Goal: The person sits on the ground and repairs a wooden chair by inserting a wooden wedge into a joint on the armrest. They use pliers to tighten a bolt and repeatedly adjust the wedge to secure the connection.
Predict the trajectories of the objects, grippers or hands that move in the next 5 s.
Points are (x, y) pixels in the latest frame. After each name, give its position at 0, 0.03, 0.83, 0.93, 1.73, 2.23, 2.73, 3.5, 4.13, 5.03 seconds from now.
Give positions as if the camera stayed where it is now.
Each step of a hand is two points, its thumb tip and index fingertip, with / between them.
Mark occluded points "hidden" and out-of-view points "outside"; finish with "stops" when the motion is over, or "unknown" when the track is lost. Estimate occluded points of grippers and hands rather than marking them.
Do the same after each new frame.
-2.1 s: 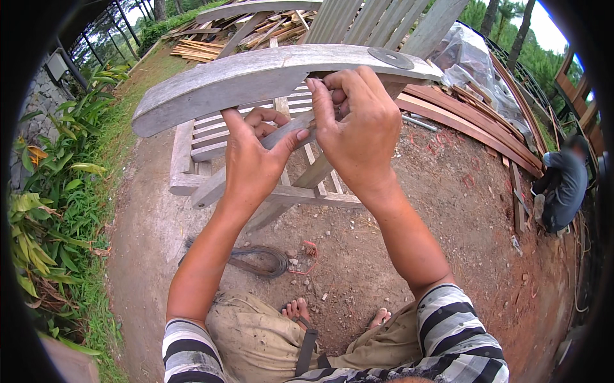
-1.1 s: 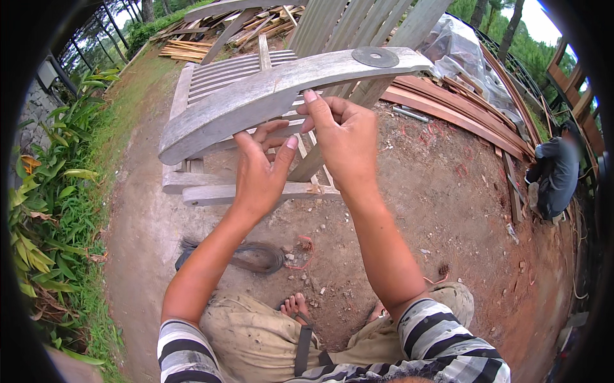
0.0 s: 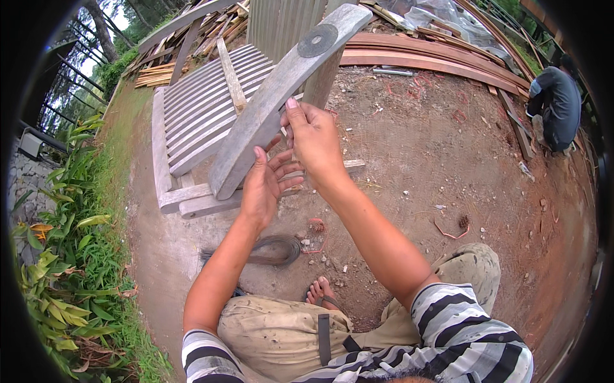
curved grey wooden chair armrest: (278, 91) (277, 91) (282, 79) (279, 81) (275, 81) (268, 83) (266, 81) (258, 80) (271, 87) (275, 110)
left hand: (259, 147)/(288, 145) (266, 147)/(291, 147) (262, 133)/(238, 110) (260, 133)/(238, 113) (258, 133)/(237, 113) (262, 135)/(235, 113) (257, 135)/(234, 115) (253, 134)/(230, 116) (263, 132)/(238, 112) (253, 211)/(249, 199)
right hand: (291, 100)/(283, 128) (291, 100)/(282, 128) (290, 107)/(283, 128) (288, 105)/(280, 131) (287, 105)/(283, 124) (302, 106)/(290, 114) (277, 112)/(277, 121) (303, 107)/(293, 107) (514, 199)/(496, 191) (464, 246)/(440, 241)

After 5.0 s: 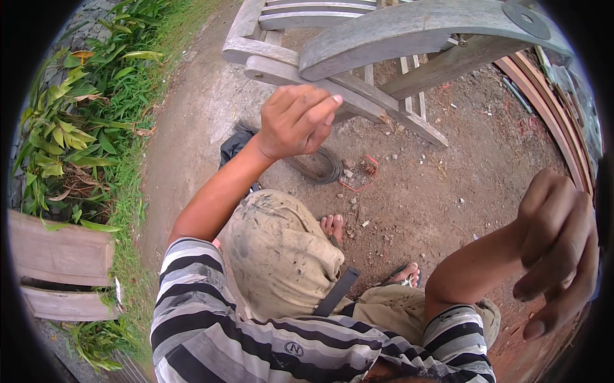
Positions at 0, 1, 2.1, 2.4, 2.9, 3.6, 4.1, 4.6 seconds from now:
long metal pincer pliers with black grips: hidden (253, 206) (278, 77) (475, 123) (470, 121) (477, 120) (483, 121) (478, 126)
left hand: (330, 113)/(336, 97) (258, 218)/(246, 216) (293, 128)/(301, 127) (425, 99)/(423, 123) (466, 72)/(484, 91) (475, 59)/(498, 89) (500, 65)/(506, 90) (495, 67)/(498, 92)
right hand: (532, 337)/(525, 317) (360, 190)/(358, 184) (292, 146)/(294, 90) (453, 170)/(450, 137) (467, 196)/(462, 129) (488, 187)/(462, 121) (478, 172)/(484, 127) (506, 160)/(464, 116)

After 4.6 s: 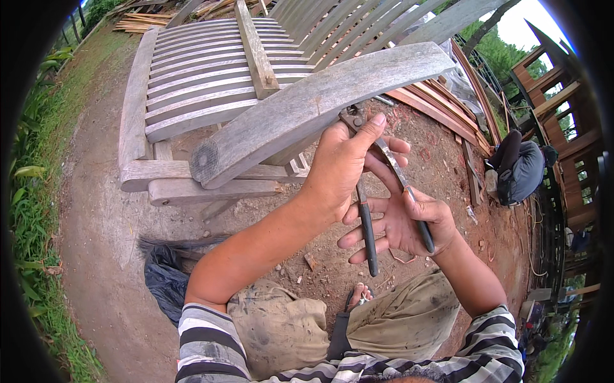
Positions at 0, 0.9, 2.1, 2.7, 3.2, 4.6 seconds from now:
right hand: (416, 193)/(360, 163) (426, 190)/(362, 169) (427, 188)/(364, 165) (428, 184)/(369, 163) (400, 193)/(384, 160) (428, 184)/(368, 161)

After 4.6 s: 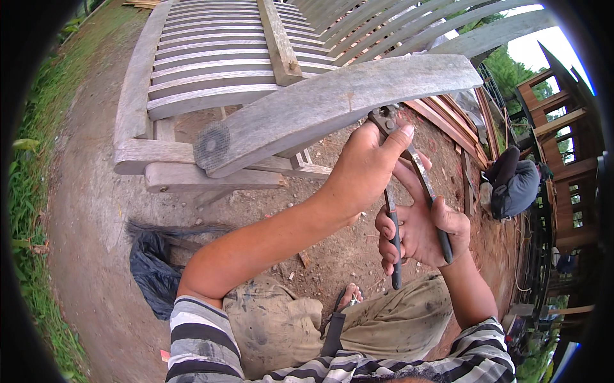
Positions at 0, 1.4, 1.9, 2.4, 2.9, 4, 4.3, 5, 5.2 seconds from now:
long metal pincer pliers with black grips: (404, 177) (405, 173) (403, 175) (400, 175) (409, 178) (407, 170) (398, 176) (382, 185) (395, 186)
curved grey wooden chair armrest: (341, 99) (341, 99) (341, 99) (341, 99) (341, 99) (341, 99) (341, 99) (371, 92) (364, 85)
left hand: (412, 124)/(413, 143) (409, 133)/(404, 141) (409, 136)/(399, 140) (407, 134)/(398, 140) (413, 133)/(406, 148) (409, 124)/(411, 144) (401, 163)/(375, 164) (289, 144)/(295, 83) (284, 143)/(282, 82)
right hand: (448, 196)/(384, 164) (430, 203)/(391, 163) (441, 201)/(386, 162) (441, 198)/(386, 162) (453, 198)/(394, 161) (429, 212)/(406, 159) (441, 218)/(377, 169) (387, 224)/(368, 163) (418, 212)/(364, 169)

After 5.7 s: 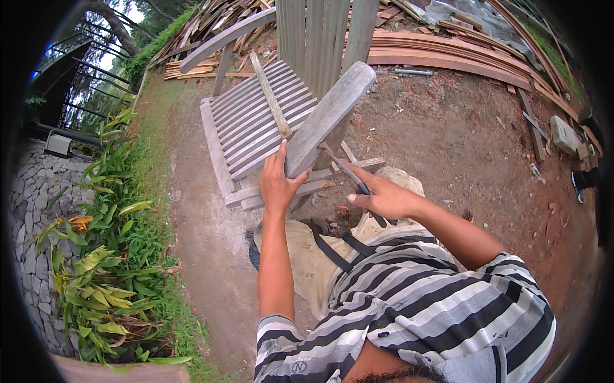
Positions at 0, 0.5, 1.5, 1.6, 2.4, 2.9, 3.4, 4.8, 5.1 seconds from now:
long metal pincer pliers with black grips: (350, 174) (357, 180) (367, 185) (366, 187) (353, 185) (351, 184) (350, 181) (358, 183) (357, 172)
round abrasive disc, grey with a blue label side: hidden hidden (244, 182) (237, 180) (221, 175) stops
curved grey wooden chair armrest: (328, 115) (325, 125) (324, 127) (324, 127) (332, 124) stops
left hand: (304, 171)/(284, 140) (287, 192)/(269, 169) (248, 173)/(242, 175) (238, 168)/(233, 170) (298, 186)/(274, 158) stops
right hand: (351, 201)/(342, 165) (367, 177)/(340, 159) (370, 199)/(362, 177) (369, 200)/(361, 178) (374, 210)/(345, 176) (378, 207)/(343, 169) (379, 205)/(349, 178) (363, 192)/(341, 173) (360, 194)/(347, 176)

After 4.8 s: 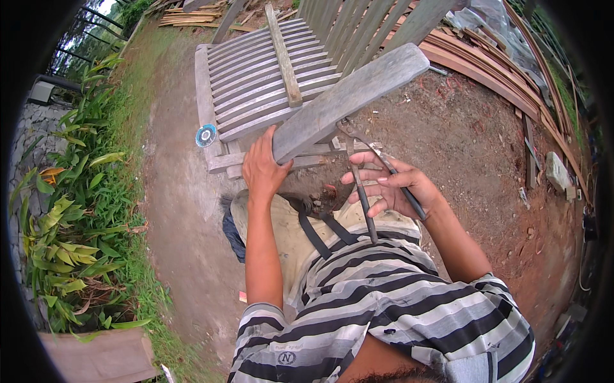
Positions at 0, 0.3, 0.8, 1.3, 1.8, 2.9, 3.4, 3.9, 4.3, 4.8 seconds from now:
long metal pincer pliers with black grips: (372, 172) (369, 158) (377, 162) (373, 166) (371, 162) (374, 156) (363, 159) (444, 180) (445, 190) (447, 214)
curved grey wooden chair armrest: (348, 98) (348, 97) (348, 97) (349, 98) (350, 99) (326, 91) (314, 87) (270, 54) (279, 48) (276, 50)
left hand: (289, 160)/(274, 126) (289, 160)/(273, 126) (288, 160)/(273, 127) (289, 161)/(273, 127) (290, 161)/(274, 127) (251, 157)/(234, 115) (241, 147)/(207, 115) (215, 101)/(130, 68) (201, 96)/(129, 68) (198, 100)/(133, 73)
right hand: (378, 184)/(352, 156) (368, 183)/(356, 160) (372, 181)/(359, 155) (366, 183)/(354, 159) (368, 179)/(356, 157) (378, 181)/(353, 160) (372, 188)/(353, 159) (438, 188)/(439, 183) (401, 146)/(394, 147) (320, 61)/(298, 80)

